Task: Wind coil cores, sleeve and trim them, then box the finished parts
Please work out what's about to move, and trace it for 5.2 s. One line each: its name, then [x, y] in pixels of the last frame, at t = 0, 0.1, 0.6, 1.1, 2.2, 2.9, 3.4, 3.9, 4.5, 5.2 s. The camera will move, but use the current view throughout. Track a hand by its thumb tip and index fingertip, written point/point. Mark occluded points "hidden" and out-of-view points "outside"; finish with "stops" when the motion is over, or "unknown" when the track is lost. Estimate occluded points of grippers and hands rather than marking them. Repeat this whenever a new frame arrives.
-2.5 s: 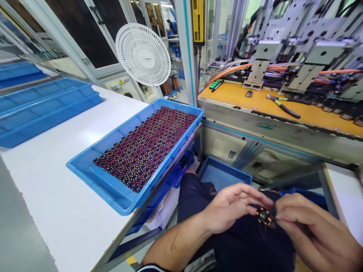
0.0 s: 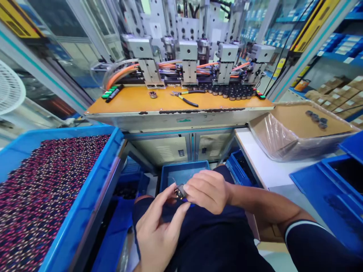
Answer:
copper-wound coil core: [180, 193] [180, 195] [179, 199] [177, 200] [136, 202] [159, 199] [166, 202] [167, 199] [164, 201] [164, 206]
green and black wire cutters: [185, 97] [185, 97] [185, 97] [185, 97] [182, 96] [198, 213] [195, 214] [195, 207] [201, 210] [195, 216]
left hand: [182, 206]/[173, 188] [181, 203]/[174, 188] [180, 208]/[177, 193] [177, 211]/[179, 200] [136, 213]/[136, 209] [157, 208]/[157, 204] [161, 211]/[163, 206] [161, 207]/[164, 204] [163, 211]/[142, 205] [161, 216]/[144, 208]
right hand: [187, 197]/[184, 192] [187, 201]/[183, 197] [185, 203]/[185, 204] [204, 195]/[199, 192] [177, 103]/[186, 98] [206, 228]/[185, 202] [204, 228]/[182, 204] [203, 220]/[182, 202] [214, 235]/[186, 206] [210, 244]/[189, 231]

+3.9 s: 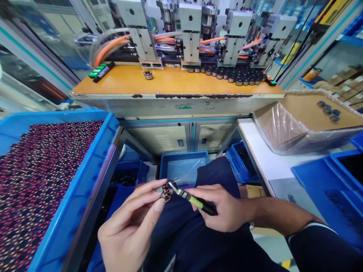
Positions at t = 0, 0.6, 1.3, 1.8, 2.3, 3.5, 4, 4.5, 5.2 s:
copper-wound coil core: [164, 192] [161, 193] [160, 198] [159, 198] [159, 193] outside hidden hidden hidden
green and black wire cutters: [194, 200] [201, 204] [193, 209] [193, 209] [194, 192] hidden hidden [174, 73] [185, 77]
left hand: [158, 199]/[161, 197] [160, 204]/[135, 198] [158, 208]/[138, 201] [157, 210]/[136, 204] [157, 204]/[144, 195] outside outside outside [156, 72]/[138, 56]
right hand: [203, 213]/[180, 194] [214, 229]/[184, 200] [209, 238]/[188, 225] [208, 236]/[190, 226] [206, 211]/[182, 199] unknown

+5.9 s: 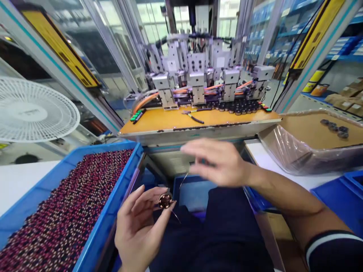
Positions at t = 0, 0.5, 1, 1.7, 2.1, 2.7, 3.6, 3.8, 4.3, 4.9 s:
copper-wound coil core: [165, 201] [177, 211] [181, 216] [191, 221] [190, 223] [203, 236] [195, 232] [193, 233] [193, 236] [194, 236]
left hand: [171, 205]/[143, 186] [180, 216]/[159, 194] [183, 222]/[161, 200] [191, 227]/[189, 215] [192, 228]/[189, 212] [204, 238]/[205, 221] [195, 239]/[193, 219] [196, 242]/[192, 217] [197, 248]/[196, 226] [195, 251]/[199, 231]
right hand: [187, 164]/[180, 150] [206, 240]/[204, 235] [190, 215]/[199, 215] [196, 224]/[203, 214] [202, 217]/[210, 214] [201, 227]/[194, 213] [200, 222]/[202, 226] [201, 224]/[202, 229] [209, 239]/[211, 242] [203, 232]/[203, 230]

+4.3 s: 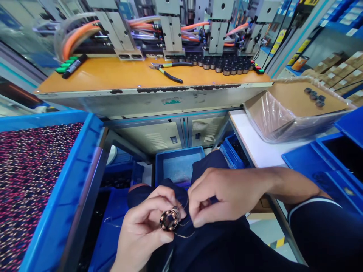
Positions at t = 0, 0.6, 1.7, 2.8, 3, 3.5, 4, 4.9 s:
copper-wound coil core: [170, 219] [172, 220] [173, 203] [164, 232] [160, 211] [154, 237] [156, 216] [159, 203]
left hand: [175, 237]/[173, 211] [171, 241]/[178, 214] [168, 238]/[155, 230] [142, 241]/[172, 210] [162, 229]/[166, 210] [134, 247]/[169, 218] [119, 257]/[129, 221] [151, 206]/[176, 198]
right hand: [191, 222]/[193, 224] [182, 219]/[182, 214] [181, 196]/[184, 197] unknown

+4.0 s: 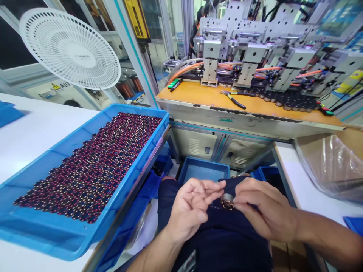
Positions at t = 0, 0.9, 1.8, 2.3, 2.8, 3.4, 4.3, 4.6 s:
copper-wound coil core: [227, 202] [226, 194] [221, 189] [227, 182] [226, 185] [226, 187] [222, 189] [209, 180]
left hand: [210, 214]/[210, 196] [218, 194]/[229, 199] [217, 196]/[214, 187] [205, 174]/[206, 173] [223, 192]/[222, 177] [220, 193]/[220, 185] [217, 195]/[225, 193] [205, 187]/[211, 184]
right hand: [240, 202]/[235, 204] [236, 191]/[237, 196] [230, 202]/[230, 197] [226, 191]/[227, 177] [230, 192]/[231, 186] [241, 192]/[239, 195] [230, 181]/[233, 186] [230, 102]/[234, 93]

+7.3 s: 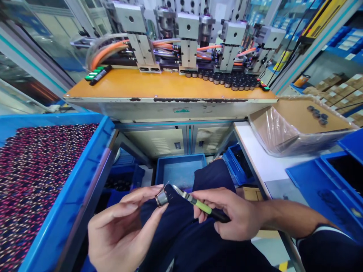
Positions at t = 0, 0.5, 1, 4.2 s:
green and black wire cutters: [201, 206] [194, 213] [192, 214] hidden
left hand: [162, 209]/[135, 208] [159, 214]/[135, 216] [157, 214]/[136, 217] unknown
right hand: [216, 231]/[184, 198] [212, 242]/[179, 213] [210, 238]/[182, 226] [329, 163]/[331, 163]

